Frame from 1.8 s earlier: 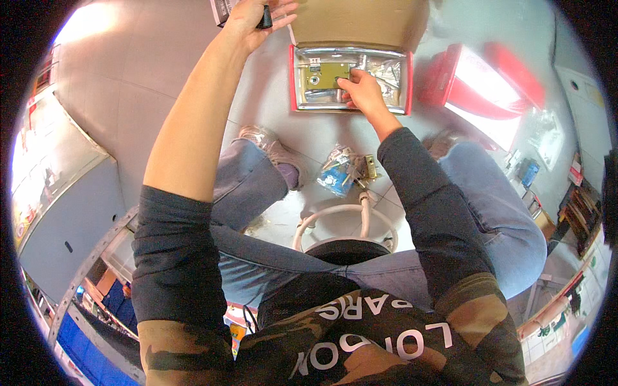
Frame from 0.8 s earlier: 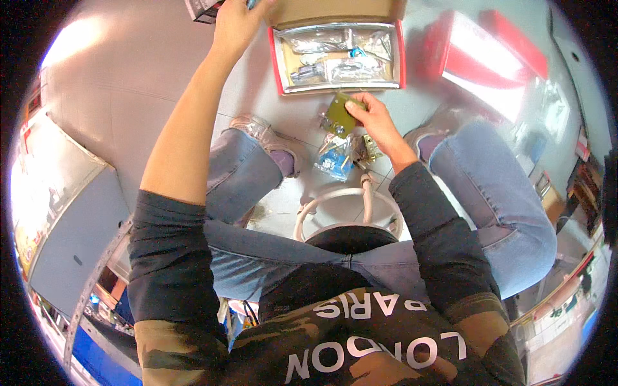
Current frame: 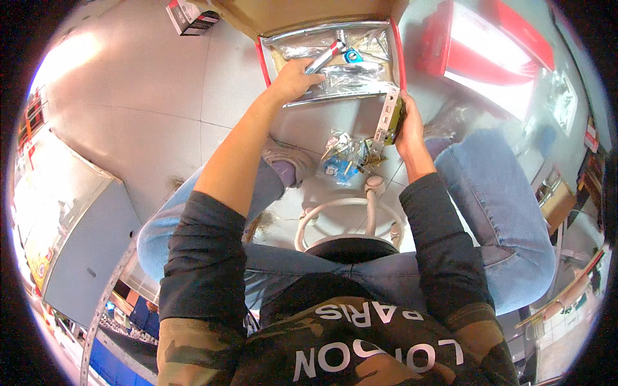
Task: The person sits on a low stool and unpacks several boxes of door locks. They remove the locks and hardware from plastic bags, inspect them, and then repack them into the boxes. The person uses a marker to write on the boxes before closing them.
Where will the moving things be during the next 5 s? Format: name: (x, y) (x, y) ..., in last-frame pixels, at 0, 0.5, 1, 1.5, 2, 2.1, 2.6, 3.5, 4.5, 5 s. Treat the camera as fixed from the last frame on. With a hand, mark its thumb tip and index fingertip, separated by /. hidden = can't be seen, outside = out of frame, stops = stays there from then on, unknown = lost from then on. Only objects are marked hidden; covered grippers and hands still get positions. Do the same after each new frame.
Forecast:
red and white marker pen: (324, 58) (318, 53) (326, 50) (292, 25) (220, 60) (213, 47) (210, 53) (227, 51) (264, 92) (255, 101)
olive green mortise lock body: (390, 120) (384, 121) (385, 118) (385, 111) (306, 61) (311, 59) (304, 70) stops
left hand: (323, 78)/(317, 72) (322, 75)/(322, 66) (317, 64)/(311, 49) (297, 47)/(288, 39) (232, 82)/(230, 68) (228, 66)/(224, 55) (225, 49)/(229, 45) (253, 66)/(250, 66) (273, 92)/(273, 110) (271, 92)/(269, 101)
right hand: (404, 91)/(389, 92) (400, 92)/(385, 93) (395, 92)/(381, 94) (398, 81)/(385, 87) (324, 57)/(326, 54) (341, 60)/(346, 46) (349, 59)/(347, 52) (405, 48)/(409, 36) (402, 87)/(402, 86) (402, 85)/(406, 90)

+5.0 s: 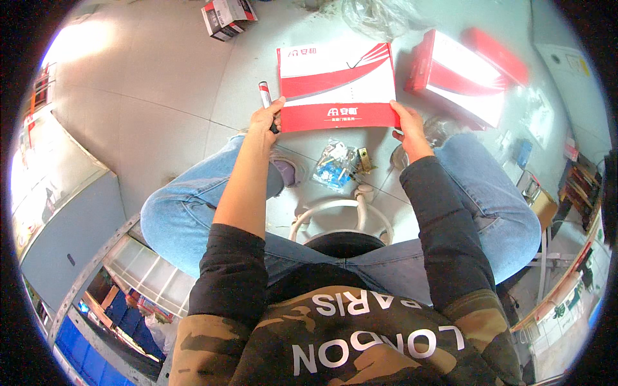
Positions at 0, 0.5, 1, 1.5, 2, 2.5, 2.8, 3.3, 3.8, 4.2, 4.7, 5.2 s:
red and white marker pen: (267, 103) (269, 104) (268, 103) (269, 103) (273, 102) (281, 96) (280, 96) (275, 95) (260, 91) (272, 101) (303, 66) (256, 95)
red and white lock box: (336, 87) (335, 88) (335, 87) (339, 87) (338, 87) (341, 86) (343, 84) (341, 83) (340, 74) (346, 71) (350, 65) (345, 72)
olive green mortise lock body: (314, 80) (314, 80) (314, 80) (314, 80) (314, 80) (314, 80) (314, 80) (314, 80) (314, 80) (314, 80) (334, 66) (336, 77)
left hand: (283, 98)/(279, 105) (282, 100)/(282, 104) (283, 96)/(279, 104) (284, 96)/(281, 103) (287, 101)/(284, 109) (294, 103)/(291, 109) (294, 103)/(290, 106) (286, 97)/(289, 104) (276, 98)/(277, 97) (288, 105)/(283, 108) (316, 76)/(311, 71) (277, 91)/(274, 89)
right hand: (392, 100)/(395, 106) (393, 100)/(390, 105) (395, 90)/(385, 95) (398, 84)/(393, 90) (395, 96)/(398, 100) (397, 91)/(395, 97) (396, 90)/(396, 97) (399, 89)/(400, 96) (415, 47)/(411, 55) (412, 40)/(411, 49) (418, 30)/(417, 39) (415, 51)/(416, 63)

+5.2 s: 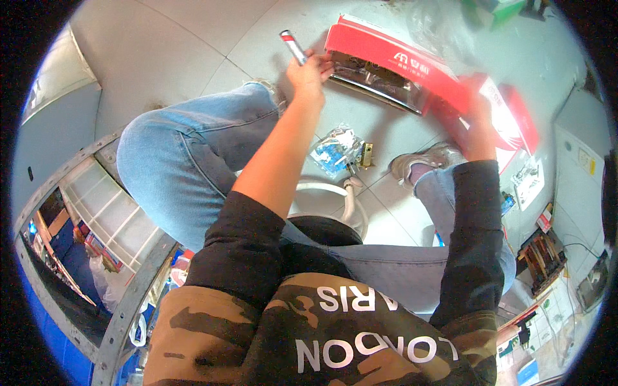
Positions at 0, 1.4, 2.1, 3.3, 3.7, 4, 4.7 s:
red and white marker pen: (295, 49) (317, 42) (311, 21) (313, 48) (313, 59) (312, 59) (305, 60)
red and white lock box: (388, 68) (379, 75) (390, 59) (373, 75) (370, 76) stops
left hand: (318, 55)/(314, 52) (326, 42)/(333, 48) (338, 7)/(344, 15) (324, 51)/(325, 57) (319, 71)/(319, 70) (319, 72)/(316, 69) (314, 70)/(310, 68)
right hand: (462, 82)/(455, 91) (434, 100)/(422, 107) (475, 59)/(457, 64) (420, 103)/(413, 113) stops

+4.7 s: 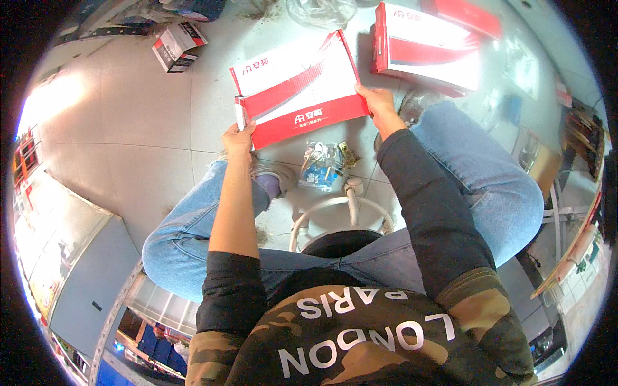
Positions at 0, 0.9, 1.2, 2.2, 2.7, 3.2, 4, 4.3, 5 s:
red and white marker pen: (240, 117) (247, 128) (248, 128) (241, 122) (230, 133) (332, 19) (248, 120) (255, 121) (218, 107)
red and white lock box: (297, 89) (296, 88) (297, 88) (296, 77) (297, 86) (431, 28) (439, 42) stops
left hand: (252, 119)/(250, 118) (260, 130)/(260, 129) (262, 130)/(260, 126) (251, 111)/(254, 107) (242, 121)/(243, 119) (368, 30)/(354, 23) (260, 116)/(258, 119) (265, 113)/(261, 112) (236, 95)/(232, 93)
right hand: (355, 82)/(359, 92) (352, 97)/(348, 95) (353, 99)/(354, 89) (351, 74)/(349, 72) (346, 88)/(354, 91) (500, 73)/(490, 66) (343, 85)/(357, 77) (346, 83)/(354, 80) (362, 56)/(356, 62)

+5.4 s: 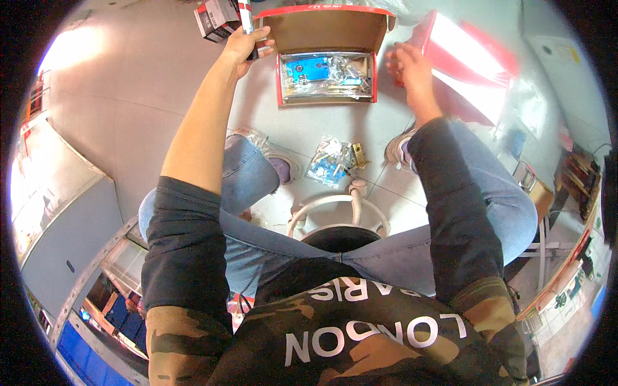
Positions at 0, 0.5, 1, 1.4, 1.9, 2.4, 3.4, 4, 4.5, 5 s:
red and white marker pen: (246, 21) (250, 30) (254, 31) (256, 33) (254, 29) (250, 35) (246, 44) (248, 42) (251, 48) (254, 47)
smaller red and white lock box: (326, 69) (324, 68) (322, 66) (323, 69) (327, 70) (330, 78) (321, 51) (324, 54) (321, 61) (321, 61)
blue lock body in plastic bag: (309, 69) (310, 68) (307, 67) (309, 87) (311, 93) (300, 141) (315, 130) (327, 136) (333, 136) (330, 141)
left hand: (269, 27)/(263, 23) (266, 22)/(267, 21) (269, 21)/(270, 20) (273, 25)/(272, 25) (273, 25)/(270, 25) (270, 32)/(265, 26) (266, 46)/(262, 38) (268, 46)/(265, 36) (269, 46)/(264, 36) (273, 47)/(264, 37)
right hand: (395, 51)/(393, 46) (331, 82)/(332, 69) (327, 82)/(321, 60) (329, 93)/(322, 78) (325, 103)/(320, 93) (323, 146)/(311, 137) (322, 124)/(327, 120) (348, 121)/(346, 108) (365, 109)/(361, 106) (353, 149)/(345, 124)

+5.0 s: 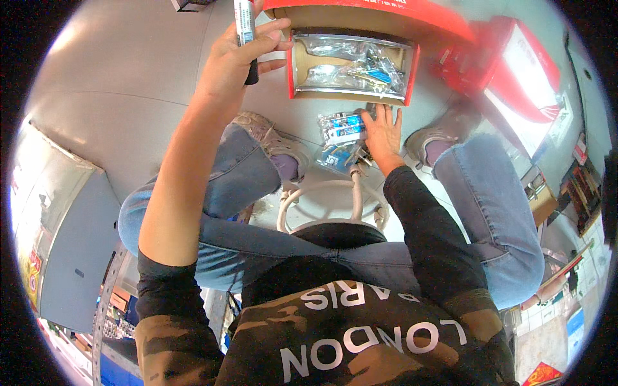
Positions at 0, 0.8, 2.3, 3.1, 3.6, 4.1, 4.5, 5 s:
red and white marker pen: (246, 29) (235, 17) (277, 88) (281, 85) (257, 27) (243, 49) (254, 67) (487, 53)
smaller red and white lock box: (352, 60) (354, 56) (344, 74) (345, 72) (350, 39) (345, 51) (487, 88) (539, 99)
blue lock body in plastic bag: (344, 128) (335, 62) hidden hidden hidden hidden hidden hidden
left hand: (277, 33)/(262, 9) (266, 21)/(264, 10) (291, 91)/(294, 95) (297, 100)/(291, 88) (280, 34)/(270, 31) (264, 50)/(261, 40) (320, 48)/(308, 14) (501, 82)/(491, 55)
right hand: (369, 136)/(363, 108) (393, 77)/(403, 69) (397, 100)/(389, 102) (391, 98)/(400, 85) (414, 52)/(425, 45) (408, 53)/(409, 52) (518, 154)/(530, 128) (552, 153)/(553, 140)

